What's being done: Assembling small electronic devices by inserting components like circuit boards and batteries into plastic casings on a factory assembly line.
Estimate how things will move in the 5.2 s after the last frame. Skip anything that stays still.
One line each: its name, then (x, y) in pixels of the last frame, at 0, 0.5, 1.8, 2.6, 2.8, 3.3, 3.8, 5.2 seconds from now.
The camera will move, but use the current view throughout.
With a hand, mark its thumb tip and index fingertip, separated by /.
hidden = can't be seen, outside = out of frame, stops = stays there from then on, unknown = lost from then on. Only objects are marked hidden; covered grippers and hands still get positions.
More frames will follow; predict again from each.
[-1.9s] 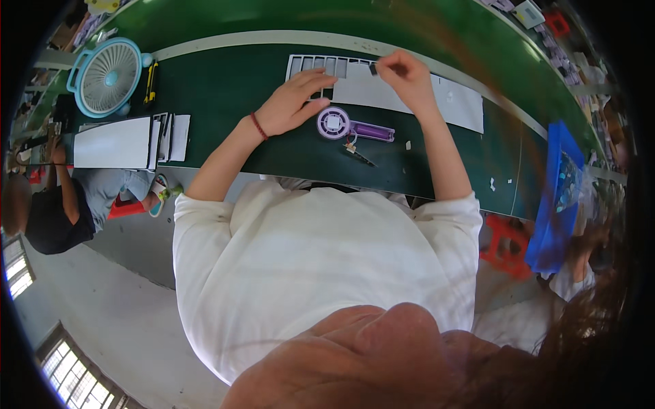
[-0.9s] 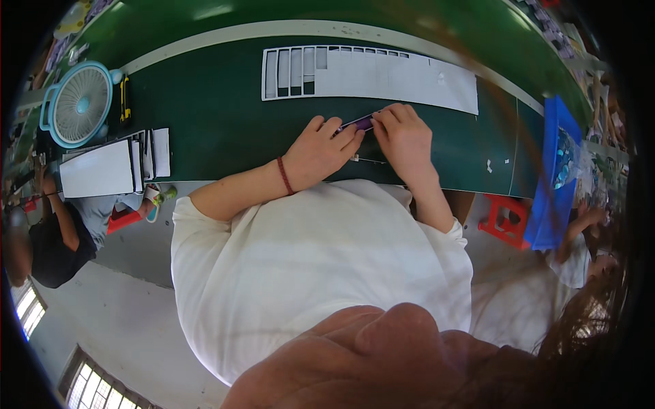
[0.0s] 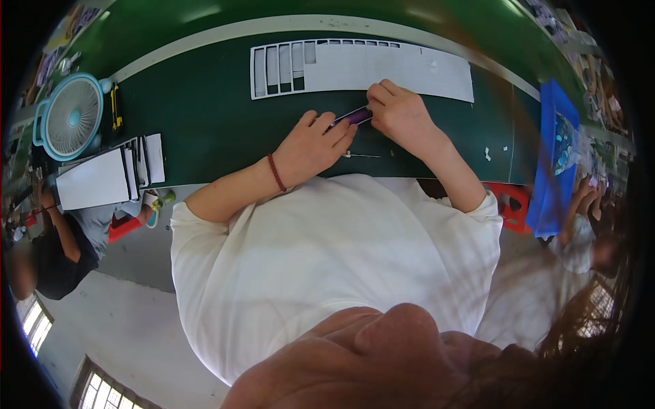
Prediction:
purple handheld fan casing: (350, 119) (354, 118) (348, 109) (350, 106) (342, 112) (337, 117) (331, 116) outside
small circuit board: (362, 155) (362, 155) (362, 155) (356, 135) (351, 130) (361, 118) (350, 117) outside
small black foam pad: hidden (373, 113) (363, 105) (366, 99) (366, 108) hidden hidden hidden
left hand: (336, 145)/(351, 126) (336, 146)/(351, 129) (321, 133)/(340, 119) (327, 130)/(338, 116) (322, 129)/(330, 116) (318, 128)/(325, 122) (325, 128)/(333, 105) (336, 1)/outside
right hand: (379, 118)/(377, 113) (465, 132)/(464, 125) (485, 131)/(488, 127) (358, 153)/(370, 124) (362, 139)/(360, 120) (375, 129)/(374, 109) (364, 134)/(364, 115) (388, 121)/(385, 112)

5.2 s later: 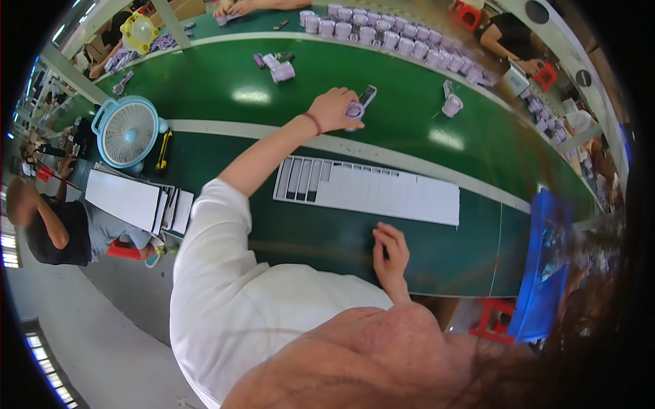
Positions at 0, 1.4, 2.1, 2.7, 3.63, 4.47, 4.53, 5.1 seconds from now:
purple handheld fan casing: (359, 104) (402, 110) stops
purple handheld fan casing: (279, 69) (315, 224) (345, 231) (348, 230) (338, 232) (347, 224) stops
purple cylindrical battery: (259, 60) (393, 223) (360, 229) (353, 230) (356, 235) (351, 223) stops
left hand: (359, 127)/(354, 105) (295, 246)/(327, 212) (328, 241)/(331, 238) (331, 239)/(338, 236) (307, 203)/(325, 196) (329, 247)/(338, 242) stops
right hand: (378, 239)/(377, 231) (371, 229)/(377, 209) (357, 238)/(353, 223) (365, 241)/(363, 229) (332, 180)/(335, 175) (365, 222)/(368, 219) (364, 221)/(367, 218) (374, 228)/(368, 219)

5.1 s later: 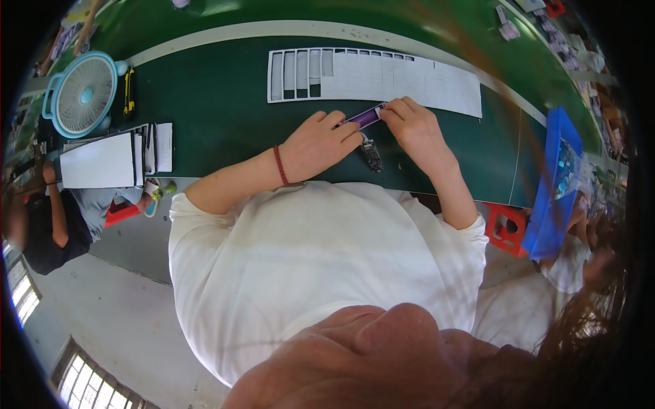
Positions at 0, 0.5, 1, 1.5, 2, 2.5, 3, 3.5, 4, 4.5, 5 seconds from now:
purple handheld fan casing: (360, 120) (355, 115) (362, 112) (354, 126) (348, 117) (345, 118) (352, 116) (339, 109) outside (488, 18) (488, 18)
purple handheld fan casing: hidden hidden outside outside outside outside outside outside outside outside (334, 135)
small circuit board: (370, 154) (370, 154) (370, 154) (360, 123) (350, 118) (346, 113) (354, 111) (369, 115) outside hidden hidden
left hand: (342, 146)/(353, 140) (335, 137)/(347, 132) (346, 129)/(349, 120) (336, 129)/(340, 117) (333, 126)/(335, 121) (339, 127)/(350, 107) (336, 127)/(348, 116) (312, 121)/(342, 105) outside outside (317, 133)/(354, 82)
right hand: (394, 122)/(386, 113) (388, 118)/(388, 112) (404, 148)/(408, 126) (381, 125)/(378, 104) (376, 128)/(372, 110) (364, 129)/(358, 113) (368, 137)/(366, 120) (381, 138)/(379, 119) (387, 137)/(383, 126) (390, 129)/(384, 118) (375, 113)/(377, 90)

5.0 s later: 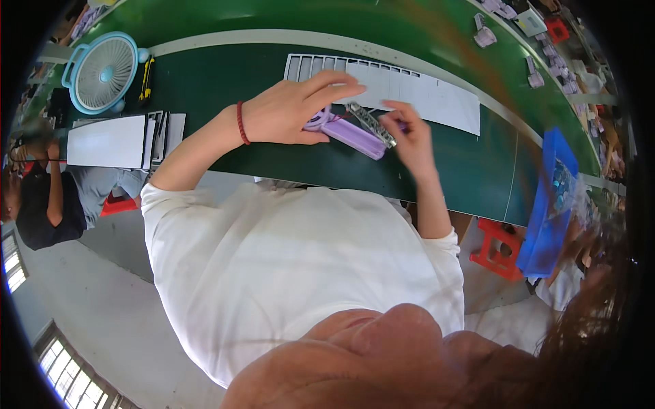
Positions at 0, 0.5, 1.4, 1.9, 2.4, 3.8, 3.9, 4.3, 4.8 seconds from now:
purple handheld fan casing: (343, 131) (350, 123) (355, 128) (337, 128) (337, 128) (356, 119) stops
small circuit board: (370, 123) (353, 139) stops
purple cylindrical battery: (402, 126) (388, 149) (362, 129) (361, 129) (361, 129) (359, 118) stops
small black foam pad: hidden hidden hidden hidden hidden (376, 120) (373, 118) (365, 112) (368, 113)
left hand: (324, 137)/(361, 91) (334, 139)/(343, 131) (337, 145)/(343, 141) (320, 112)/(331, 101) (314, 111)/(332, 98) (328, 158)/(351, 138) (329, 157)/(351, 138) stops
right hand: (378, 125)/(381, 103) (383, 159)/(382, 135) (370, 138)/(371, 128) (362, 97)/(359, 90) (338, 88)/(336, 83) (378, 129)/(380, 124) (376, 127)/(378, 122) (367, 119)/(370, 115) (377, 125)/(374, 115)

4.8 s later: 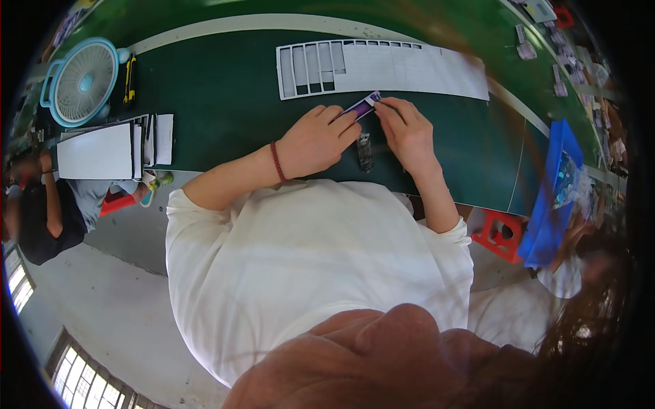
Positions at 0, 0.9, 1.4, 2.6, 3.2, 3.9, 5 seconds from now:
purple handheld fan casing: (359, 108) (362, 114) (361, 114) (352, 134) (352, 131) (349, 129) outside
small circuit board: (364, 152) (364, 152) (364, 152) (372, 142) (370, 141) (365, 134) outside
left hand: (332, 144)/(355, 128) (340, 144)/(353, 134) (341, 143)/(350, 135) (339, 137)/(347, 126) (336, 139)/(339, 134) (340, 137)/(354, 131) outside
right hand: (382, 115)/(379, 104) (387, 119)/(382, 111) (387, 117)/(384, 111) (385, 142)/(381, 122) (379, 147)/(376, 129) (370, 154)/(371, 135) (387, 149)/(386, 138)

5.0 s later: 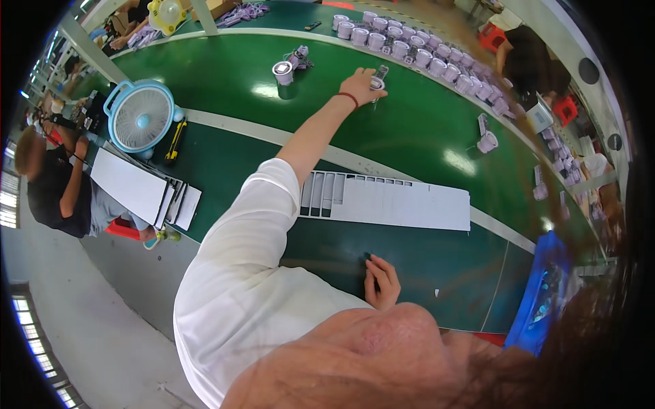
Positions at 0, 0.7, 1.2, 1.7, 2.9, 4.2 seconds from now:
purple handheld fan casing: (378, 80) (379, 94) hidden hidden hidden hidden
purple handheld fan casing: (287, 69) (359, 131) (344, 239) (341, 241) (341, 241) (354, 237)
small circuit board: hidden hidden (353, 271) (332, 275) stops
purple cylindrical battery: hidden hidden (351, 296) (360, 243) (361, 245) (357, 238)
left hand: (379, 90)/(364, 72) (335, 135)/(352, 121) (320, 251)/(350, 227) (328, 256)/(332, 252) (323, 218)/(337, 211) (332, 259)/(344, 254)
right hand: (368, 271)/(368, 262) (370, 242)/(402, 216) (346, 297)/(346, 284) (361, 252)/(359, 238) (350, 204)/(346, 199) (372, 243)/(375, 242)

